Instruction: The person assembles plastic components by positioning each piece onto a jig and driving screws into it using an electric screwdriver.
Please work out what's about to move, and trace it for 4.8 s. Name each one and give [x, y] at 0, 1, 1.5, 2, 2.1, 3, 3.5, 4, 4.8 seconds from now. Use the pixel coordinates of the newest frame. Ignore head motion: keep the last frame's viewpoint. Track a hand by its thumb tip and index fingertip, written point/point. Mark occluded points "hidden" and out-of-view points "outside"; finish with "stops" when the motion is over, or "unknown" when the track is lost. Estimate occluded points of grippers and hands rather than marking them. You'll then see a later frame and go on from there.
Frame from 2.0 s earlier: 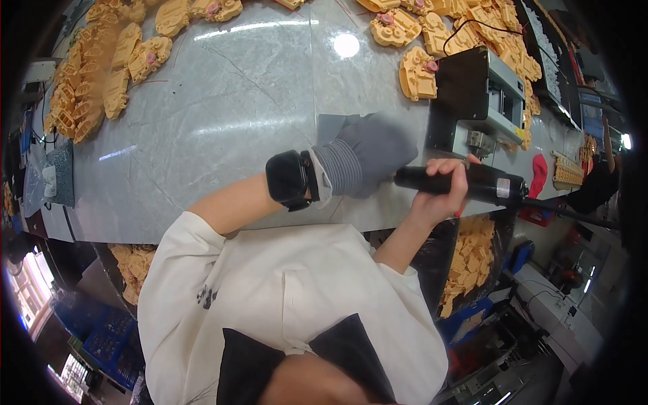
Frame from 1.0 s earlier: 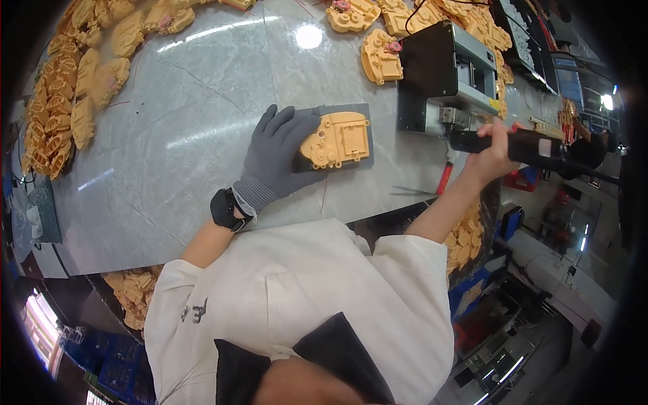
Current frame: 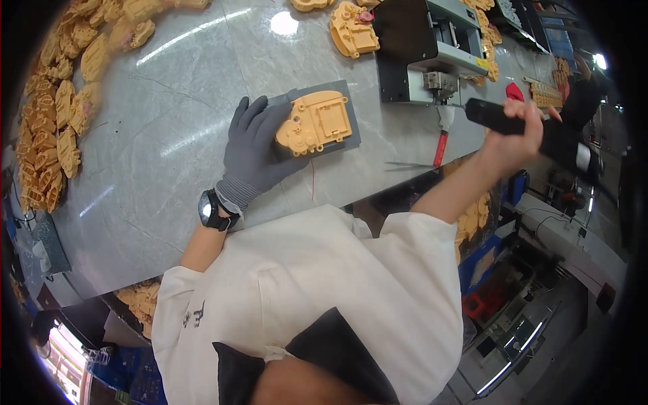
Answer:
black electric screwdriver: [534, 135] [436, 161] [424, 153] [524, 149] [528, 118] [398, 164] [398, 144] [405, 149] [404, 147]
right hand: [524, 109]/[543, 107] [400, 138]/[441, 102] [374, 133]/[416, 113] [508, 117]/[537, 105] [515, 91]/[539, 90] [361, 162]/[410, 102] [361, 136]/[390, 86] [362, 141]/[394, 85] [313, 141]/[352, 106]

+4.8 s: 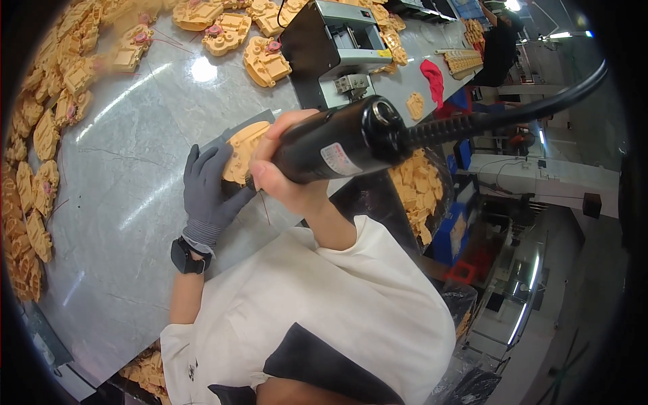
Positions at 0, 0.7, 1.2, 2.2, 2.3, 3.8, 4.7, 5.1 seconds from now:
black electric screwdriver: [326, 147] [328, 143] [322, 153] [280, 150] [282, 148] [393, 140] [425, 83] [423, 93]
right hand: [251, 167]/[274, 128] [250, 163]/[272, 126] [267, 161]/[287, 120] [229, 172]/[242, 151] [230, 173]/[243, 150] [361, 139]/[376, 112] [397, 67]/[415, 61] [397, 81]/[415, 72]

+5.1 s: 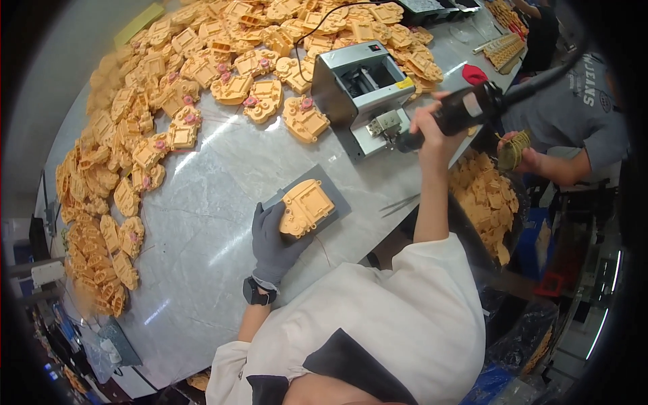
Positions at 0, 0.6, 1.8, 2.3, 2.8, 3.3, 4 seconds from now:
black electric screwdriver: [451, 117] [329, 155] [262, 156] [383, 153] [370, 125] [343, 117] [374, 140]
yellow plastic housing: [306, 208] [306, 208] [296, 206] [299, 202] [154, 303] hidden hidden
left hand: [310, 234]/[284, 204] [313, 232]/[283, 199] [304, 225]/[281, 198] [283, 205]/[268, 182] [166, 292]/[147, 292] [171, 272]/[149, 271] [176, 310]/[158, 324]
right hand: [421, 113]/[437, 96] [283, 177]/[290, 140] [254, 180]/[257, 131] [349, 150]/[366, 134] [347, 140]/[372, 123] [327, 134]/[355, 112] [360, 130]/[365, 124]

